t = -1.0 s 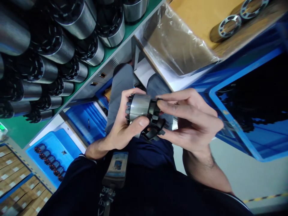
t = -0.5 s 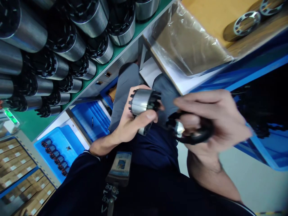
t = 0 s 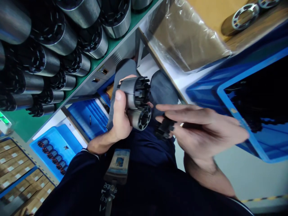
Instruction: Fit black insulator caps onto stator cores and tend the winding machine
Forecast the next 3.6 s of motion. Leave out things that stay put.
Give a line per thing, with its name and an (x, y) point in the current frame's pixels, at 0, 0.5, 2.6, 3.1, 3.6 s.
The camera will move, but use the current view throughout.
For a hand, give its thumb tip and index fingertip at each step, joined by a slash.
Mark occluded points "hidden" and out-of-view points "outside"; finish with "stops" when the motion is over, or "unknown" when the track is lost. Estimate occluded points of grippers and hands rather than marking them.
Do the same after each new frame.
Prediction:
pair of steel stator cores: (135, 103) (122, 100) hidden outside hidden
black insulator cap: (143, 92) (116, 90) hidden hidden hidden
black insulator cap: (166, 128) (143, 112) hidden hidden hidden
left hand: (112, 89)/(136, 84) (78, 92)/(122, 81) unknown
right hand: (155, 119)/(162, 113) (137, 125)/(154, 94) unknown

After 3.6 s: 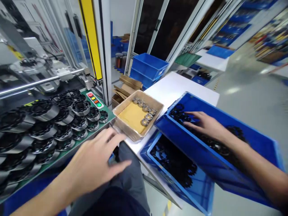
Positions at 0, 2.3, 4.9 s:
pair of steel stator cores: hidden (98, 189) (100, 175)
left hand: (127, 160)/(127, 142) (96, 183)/(108, 175) (92, 167)/(107, 159)
right hand: (181, 121)/(186, 119) (200, 120)/(216, 134) unknown

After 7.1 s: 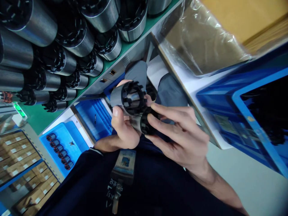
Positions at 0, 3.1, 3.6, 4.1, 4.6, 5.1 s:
pair of steel stator cores: (131, 107) hidden (151, 113) (151, 111) (150, 110) (149, 102)
black insulator cap: (134, 98) hidden (142, 106) (141, 103) (139, 100) hidden
black insulator cap: hidden (169, 115) (169, 113) (174, 117) (165, 103) (162, 90)
black insulator cap: hidden (176, 136) (182, 139) (185, 142) (182, 144) (165, 124)
right hand: (143, 134)/(150, 113) (157, 129)/(177, 104) (156, 128)/(181, 98) (160, 126)/(181, 98) (170, 143)/(174, 125) (153, 141)/(171, 121)

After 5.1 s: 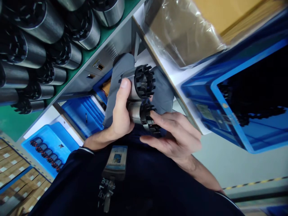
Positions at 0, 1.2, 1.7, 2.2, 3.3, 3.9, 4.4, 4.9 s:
pair of steel stator cores: (134, 96) (124, 103) (104, 131) (92, 147) (50, 138) (48, 136) stops
black insulator cap: (144, 82) (143, 100) hidden hidden hidden hidden hidden hidden
black insulator cap: (149, 117) (144, 129) hidden hidden hidden hidden hidden hidden
small cutting pliers: (61, 145) (61, 145) (61, 145) (61, 145) (61, 145) (55, 157) (49, 180) hidden
left hand: (121, 66)/(153, 84) (117, 109)/(156, 99) unknown
right hand: (139, 135)/(153, 113) (139, 132)/(142, 120) unknown

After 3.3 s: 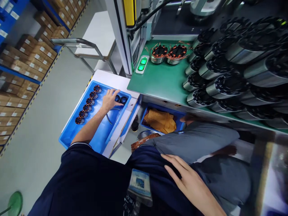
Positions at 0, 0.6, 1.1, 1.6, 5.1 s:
small cutting pliers: (110, 114) (110, 115) (139, 143) hidden hidden
left hand: (122, 105)/(119, 93) (108, 118)/(105, 114) unknown
right hand: (166, 167)/(160, 156) (174, 164)/(168, 153) outside unknown

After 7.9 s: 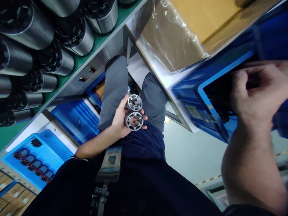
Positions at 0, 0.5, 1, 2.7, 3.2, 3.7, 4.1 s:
pair of steel stator cores: (135, 112) (132, 112) (133, 115) hidden (124, 117) (123, 118) (125, 119)
black insulator cap: hidden hidden (124, 107) hidden (113, 112) (113, 115) (115, 116)
black insulator cap: hidden hidden hidden (151, 141) (152, 136) (154, 140) (158, 146)
left hand: (127, 96)/(138, 107) (125, 96)/(139, 106) (133, 106)/(141, 101) unknown
right hand: (225, 73)/(229, 75) (195, 88)/(205, 80) (220, 93)/(219, 89) (125, 139)/(132, 110) (133, 128)/(136, 116) (131, 133)/(140, 117) (134, 134)/(140, 125)

